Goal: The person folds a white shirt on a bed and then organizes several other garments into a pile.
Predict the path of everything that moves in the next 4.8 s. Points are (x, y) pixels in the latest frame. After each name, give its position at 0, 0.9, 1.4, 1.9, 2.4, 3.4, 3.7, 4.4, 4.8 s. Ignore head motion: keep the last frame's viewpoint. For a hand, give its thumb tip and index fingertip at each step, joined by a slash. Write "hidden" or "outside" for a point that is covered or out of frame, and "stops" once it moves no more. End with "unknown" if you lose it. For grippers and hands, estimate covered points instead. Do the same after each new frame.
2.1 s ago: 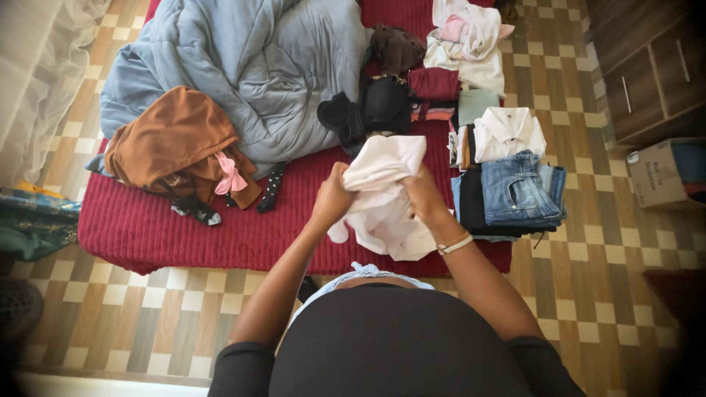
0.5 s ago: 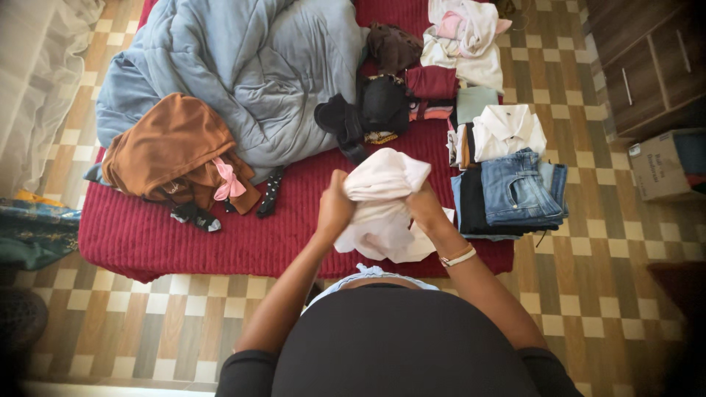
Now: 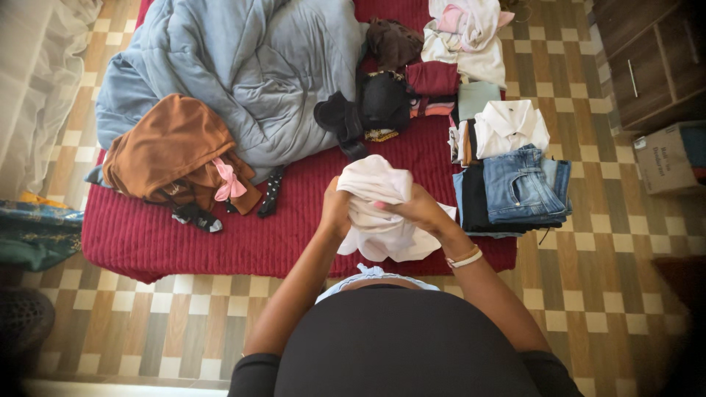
white long-sleeved shirt: (381, 212) (388, 208) (388, 217) (379, 213) (383, 208) (352, 216) (360, 220) (350, 230) (351, 239)
left hand: (352, 178)/(357, 177) (367, 191)/(358, 180) (371, 193)/(369, 178) (353, 177)/(358, 169) (357, 188)/(377, 180) (284, 195)/(286, 198) (357, 193)/(340, 157) (330, 146)/(353, 143) (338, 161)/(363, 154)
right hand: (379, 203)/(379, 180) (397, 186)/(393, 169) (395, 182)/(394, 169) (389, 192)/(390, 167) (399, 178)/(380, 168) (533, 88)/(518, 75) (444, 104)/(436, 99) (406, 242)/(394, 185) (384, 216)/(381, 219)

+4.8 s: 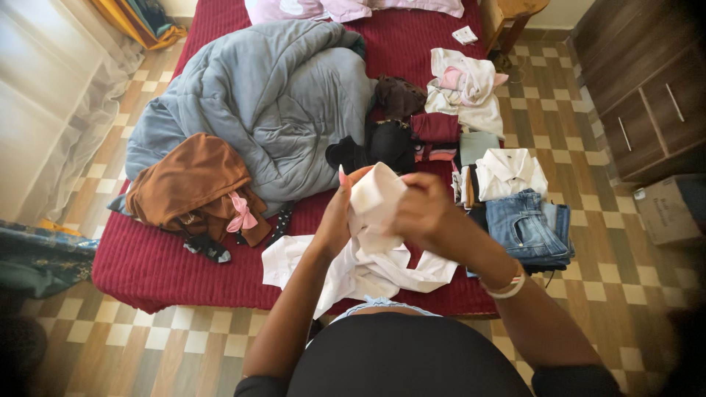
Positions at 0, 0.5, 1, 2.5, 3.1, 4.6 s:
white long-sleeved shirt: (360, 254) (363, 256) (368, 247) (377, 250) stops
left hand: (348, 178)/(371, 172) (372, 178)/(360, 185) (390, 198)/(396, 194) (392, 186)/(401, 181) (404, 193)/(403, 190) (403, 204)/(411, 201)
right hand: (392, 231)/(390, 234) (392, 250)/(388, 249) (407, 181)/(414, 181) (405, 205)/(414, 199) (407, 218)/(406, 217) (418, 194)/(416, 195)

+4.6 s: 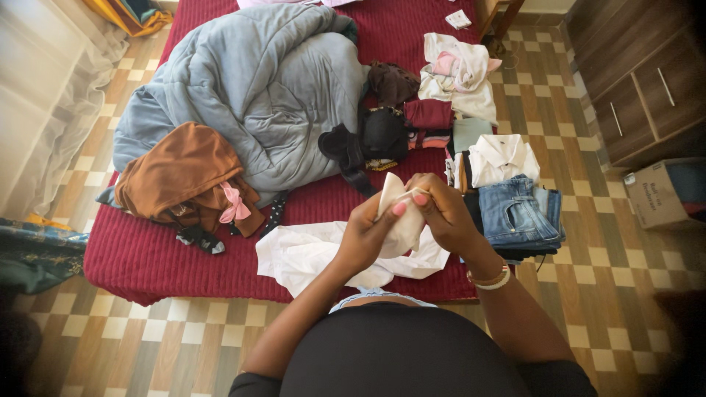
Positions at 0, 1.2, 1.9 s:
right hand: (415, 195)/(413, 197) (418, 253)/(421, 236) (401, 237)/(416, 219)

